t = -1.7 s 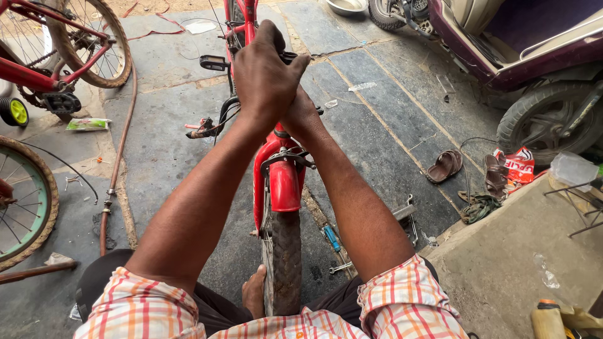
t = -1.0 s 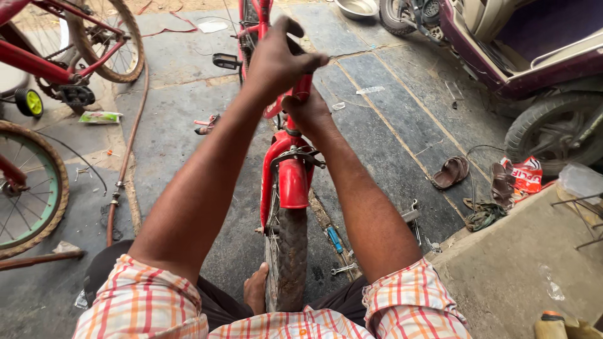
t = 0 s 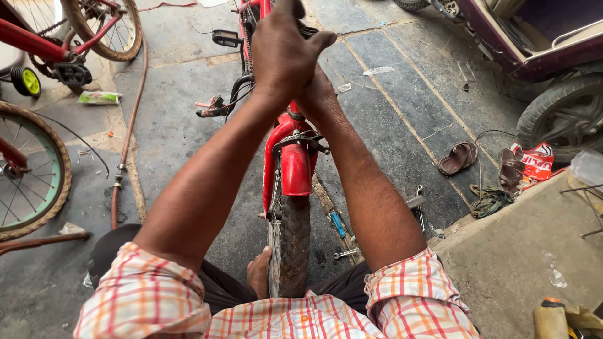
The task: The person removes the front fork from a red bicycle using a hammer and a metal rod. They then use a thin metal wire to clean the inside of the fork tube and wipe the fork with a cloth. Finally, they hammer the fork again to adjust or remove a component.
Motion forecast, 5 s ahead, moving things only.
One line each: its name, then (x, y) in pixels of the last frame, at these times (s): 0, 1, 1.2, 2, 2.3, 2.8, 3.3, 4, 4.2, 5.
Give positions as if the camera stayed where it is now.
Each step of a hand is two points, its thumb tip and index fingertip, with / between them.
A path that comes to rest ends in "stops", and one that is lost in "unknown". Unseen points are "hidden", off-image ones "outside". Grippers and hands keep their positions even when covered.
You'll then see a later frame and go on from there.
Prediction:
red bicycle frame with rear wheel: (253, 17) outside outside outside (261, 2) (262, 1) outside (246, 7) (249, 10) (272, 80)
left hand: (330, 37)/(298, 18) (322, 40)/(292, 22) (329, 39)/(297, 14) (319, 28)/(321, 17) (330, 38)/(297, 17) (328, 35)/(300, 18) (318, 30)/(315, 14) (311, 37)/(287, 25) (320, 31)/(295, 11) (299, 30)/(306, 15)
right hand: (277, 73)/(287, 51) (287, 82)/(289, 71) (288, 80)/(287, 66) (288, 85)/(295, 64) (283, 71)/(288, 52) (281, 78)/(286, 61) (285, 83)/(291, 62) (269, 76)/(282, 53) (279, 81)/(286, 55) (276, 81)/(285, 62)

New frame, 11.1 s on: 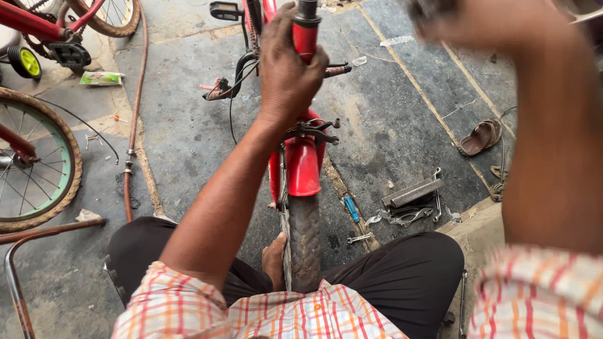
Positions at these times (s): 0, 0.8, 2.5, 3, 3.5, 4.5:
red bicycle frame with rear wheel: (264, 14) (253, 17) hidden hidden hidden (244, 98)
red front fork with wheel and fender: (301, 181) (301, 181) (301, 181) (301, 176) (325, 163) (347, 175)
bunch of metal headset rings: (429, 11) hidden (359, 149) hidden hidden hidden
left hand: (313, 46)/(292, 4) (328, 15)/(320, 13) unknown
right hand: (422, 35)/(423, 13) (460, 294)/(471, 295) (366, 134)/(356, 138) (281, 81)/(295, 83) (326, 74)/(333, 83) (389, 80)/(395, 90)

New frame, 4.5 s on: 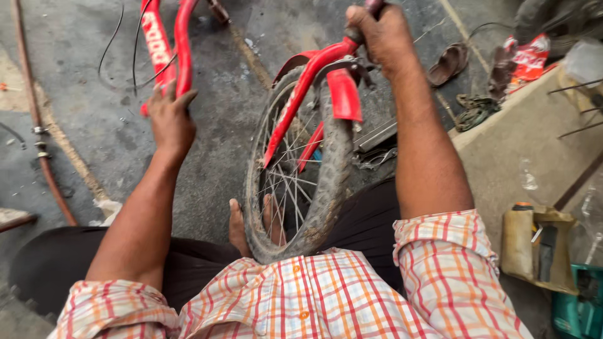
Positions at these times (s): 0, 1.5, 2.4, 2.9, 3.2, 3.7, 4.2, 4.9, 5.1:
red bicycle frame with rear wheel: (168, 42) (239, 26) stops
red front fork with wheel and fender: (306, 132) (320, 135) (319, 138) (317, 136) (290, 124) (266, 127) (257, 134) (263, 139) (266, 137)
bunch of metal headset rings: hidden (457, 52) (413, 46) (454, 126) (473, 163) (452, 231) (453, 234) stops
left hand: (188, 102)/(200, 84) (309, 115)/(301, 122) (309, 117)/(299, 115) (309, 117)/(302, 117) (284, 112)/(279, 118) (267, 116)/(267, 115) (267, 121)/(268, 120) (281, 122)/(283, 121) (286, 120)/(288, 120)
right hand: (345, 2)/(354, 16) (459, 16)/(446, 28) (395, 40)/(394, 33) unknown

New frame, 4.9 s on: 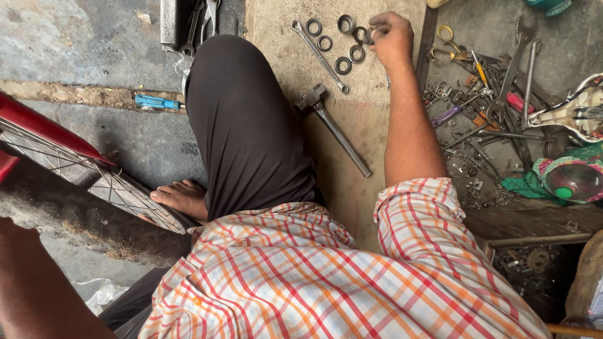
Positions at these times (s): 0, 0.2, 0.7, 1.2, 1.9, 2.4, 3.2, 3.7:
red front fork with wheel and fender: (52, 174) (49, 170) (79, 90) (125, 59) (190, 63) (177, 60) outside outside
silver bearing ring: (371, 36) (357, 37) (360, 27) (364, 12) (359, 54) hidden hidden hidden
left hand: (9, 156)/(19, 147) (8, 149)/(20, 140) (22, 61)/(29, 53) outside (170, 25)/(149, 24) (166, 40)/(150, 43) outside outside
right hand: (369, 25)/(365, 13) (353, 37)/(349, 26) (327, 40)/(328, 36) (379, 18)/(372, 18) (362, 53)/(363, 46) (302, 34)/(302, 14) outside outside

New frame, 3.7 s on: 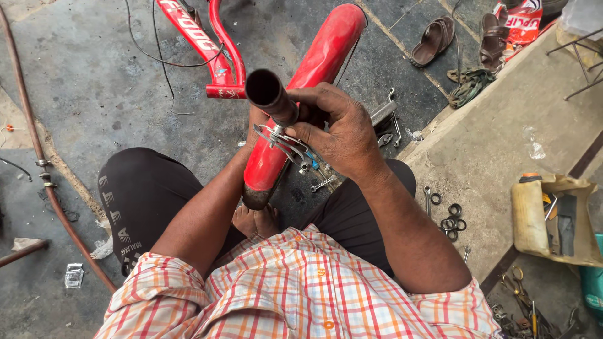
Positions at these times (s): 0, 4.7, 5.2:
red front fork with wheel and fender: (278, 137) (302, 104) (297, 112)
left hand: (292, 102)/(292, 99) (292, 77)/(286, 72) (287, 84)/(280, 77)

